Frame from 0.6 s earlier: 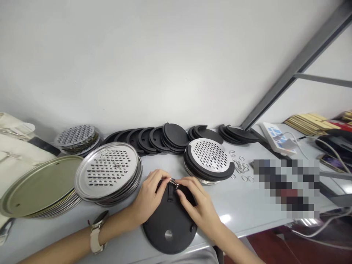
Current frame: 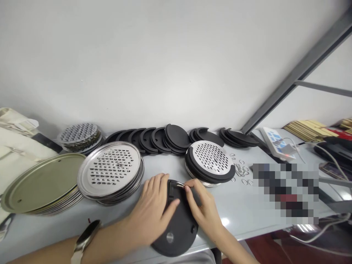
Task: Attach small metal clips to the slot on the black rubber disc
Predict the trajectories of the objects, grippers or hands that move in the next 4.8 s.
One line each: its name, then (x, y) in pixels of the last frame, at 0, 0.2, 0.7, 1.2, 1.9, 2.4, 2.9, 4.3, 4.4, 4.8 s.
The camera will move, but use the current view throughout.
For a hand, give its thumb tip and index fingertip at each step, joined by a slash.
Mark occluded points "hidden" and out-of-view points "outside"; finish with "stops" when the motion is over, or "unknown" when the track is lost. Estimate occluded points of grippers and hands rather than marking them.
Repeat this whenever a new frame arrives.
black rubber disc with slot: (172, 219) (172, 217) (171, 222) (164, 224) (164, 223) (161, 220) stops
small metal clip: (181, 186) (181, 184) (181, 189) (183, 193) (184, 192) (183, 194) (182, 192) (184, 191) (183, 193) (182, 194)
left hand: (176, 200)/(172, 180) (180, 217)/(175, 183) (172, 210)/(176, 188) (175, 230)/(177, 191) (177, 210)/(182, 187) stops
right hand: (188, 189)/(185, 192) (188, 187)/(185, 192) (185, 188)/(191, 198) (184, 192)/(187, 199) (184, 194)/(193, 203) (186, 196)/(193, 206) (184, 195)/(192, 205) (186, 194)/(193, 204) (184, 194)/(192, 205) (185, 194)/(190, 206)

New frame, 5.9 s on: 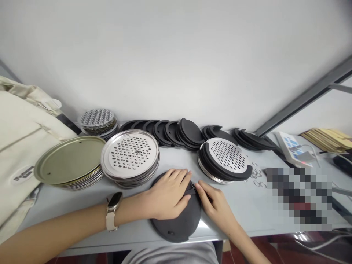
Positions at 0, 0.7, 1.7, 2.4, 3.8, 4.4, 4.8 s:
left hand: (191, 197)/(194, 175) (191, 196)/(196, 181) (191, 196)/(195, 182) (192, 196)/(194, 184) stops

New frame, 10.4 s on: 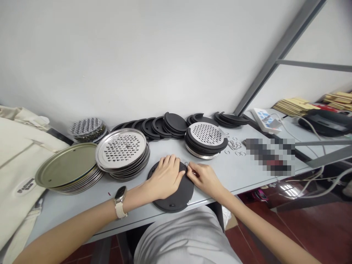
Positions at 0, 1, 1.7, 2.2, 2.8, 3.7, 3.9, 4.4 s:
black rubber disc with slot: (171, 186) (166, 175) (166, 181) (168, 185) stops
small metal clip: (187, 164) (194, 157) (187, 160) (182, 164) stops
left hand: (183, 170)/(180, 168) (175, 158)/(171, 159) (177, 165)/(175, 163) (181, 171)/(180, 168) (180, 172)/(184, 166) (181, 172)/(183, 165) (180, 172)/(181, 167) (180, 172)/(182, 168)
right hand: (188, 168)/(194, 177) (195, 163)/(202, 173) (187, 162)/(192, 171) (186, 165)/(189, 174) (186, 166)/(189, 174) stops

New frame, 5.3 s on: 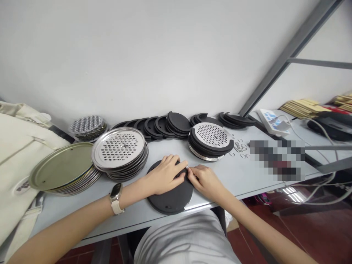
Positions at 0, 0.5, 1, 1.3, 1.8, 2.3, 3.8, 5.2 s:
left hand: (183, 174)/(186, 171) (184, 175)/(187, 171) (184, 175)/(187, 171) (184, 176)/(185, 171) (183, 175)/(184, 171) (184, 175)/(184, 170) (184, 175)/(187, 167) (184, 175)/(193, 165)

